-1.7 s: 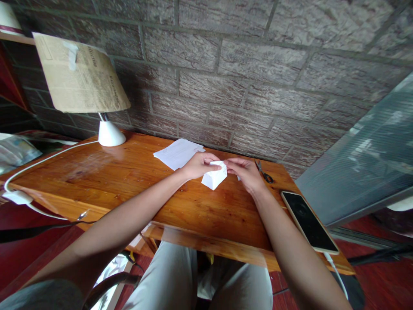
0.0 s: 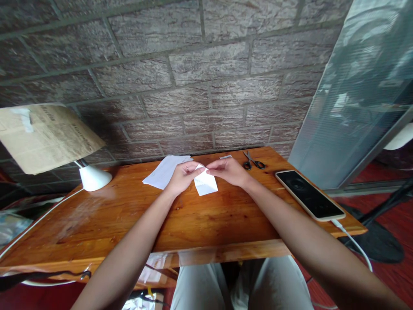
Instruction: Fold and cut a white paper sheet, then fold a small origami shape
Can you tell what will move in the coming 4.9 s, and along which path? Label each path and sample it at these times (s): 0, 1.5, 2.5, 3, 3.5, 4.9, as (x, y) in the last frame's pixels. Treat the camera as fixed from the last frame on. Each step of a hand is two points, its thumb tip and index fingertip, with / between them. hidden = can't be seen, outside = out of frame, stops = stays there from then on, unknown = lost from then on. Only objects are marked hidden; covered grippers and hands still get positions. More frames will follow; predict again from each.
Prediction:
folded white origami paper: (205, 182) (213, 176) stops
right hand: (207, 174)/(205, 172) (210, 165)/(205, 165) (208, 167)/(205, 167) (208, 167)/(206, 167) (208, 167)/(206, 168) (209, 164)/(208, 167)

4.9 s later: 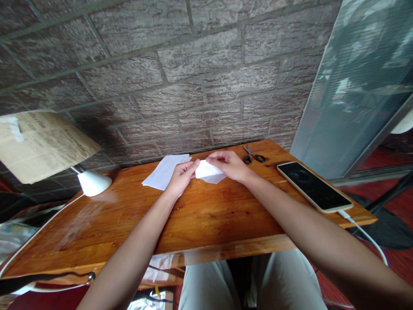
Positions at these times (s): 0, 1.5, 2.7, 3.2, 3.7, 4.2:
folded white origami paper: (210, 172) (209, 175) (207, 172) (208, 173) (208, 167) (199, 155)
left hand: (201, 162)/(205, 167) (201, 161)/(203, 170) (204, 167)/(203, 165) (201, 163)/(204, 169) (202, 164)/(204, 170) (196, 157)/(196, 160)
right hand: (206, 160)/(205, 164) (205, 171)/(202, 164) (205, 167)/(203, 166) (206, 162)/(206, 165) (207, 159)/(207, 163) (209, 163)/(205, 148)

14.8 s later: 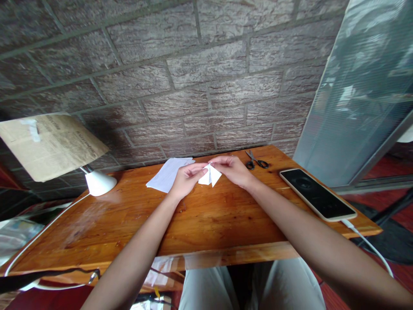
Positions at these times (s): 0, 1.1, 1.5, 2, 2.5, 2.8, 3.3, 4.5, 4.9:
left hand: (208, 171)/(209, 165) (209, 170)/(208, 168) (207, 169)/(205, 166) (203, 166)/(205, 160) (200, 165)/(204, 161) (203, 167)/(204, 163) (203, 166)/(203, 164) (206, 167)/(204, 165) (203, 165)/(203, 164)

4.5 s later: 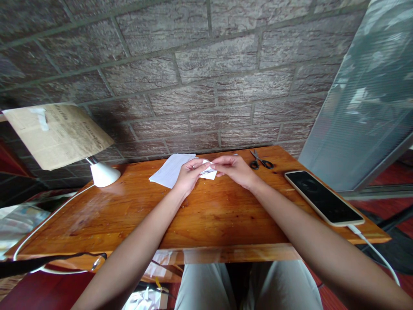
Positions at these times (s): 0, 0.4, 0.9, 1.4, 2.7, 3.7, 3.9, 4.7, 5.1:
left hand: (211, 164)/(209, 162) (208, 162)/(207, 161) (211, 166)/(211, 164) (208, 165)/(209, 165) (208, 166)/(209, 162) (211, 168)/(213, 168) (211, 168)/(212, 167) (210, 169)/(211, 168) (208, 169)/(210, 171)

